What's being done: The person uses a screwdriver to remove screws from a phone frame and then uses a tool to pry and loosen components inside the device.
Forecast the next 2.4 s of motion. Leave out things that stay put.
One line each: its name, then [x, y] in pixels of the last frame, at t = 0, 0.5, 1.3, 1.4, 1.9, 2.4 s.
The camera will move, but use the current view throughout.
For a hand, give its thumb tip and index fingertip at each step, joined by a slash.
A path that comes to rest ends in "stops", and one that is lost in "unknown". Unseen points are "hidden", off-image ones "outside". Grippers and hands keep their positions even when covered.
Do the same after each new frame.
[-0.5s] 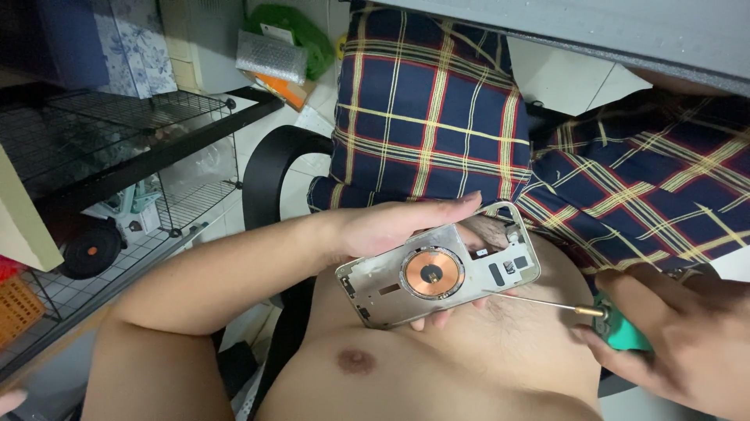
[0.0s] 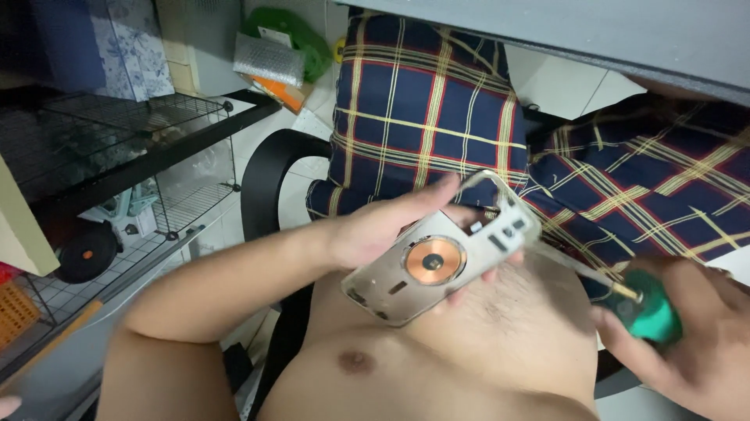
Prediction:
green rotary tool with thin metal shaft: [641, 304] [574, 277] [568, 276] stops
left hand: [455, 176]/[515, 255] [434, 167]/[523, 219] [452, 170]/[523, 231] [453, 170]/[524, 233] [461, 172]/[525, 240] [464, 176]/[523, 243]
right hand: [597, 319]/[629, 268] [541, 284]/[576, 250] [533, 282]/[568, 251] stops

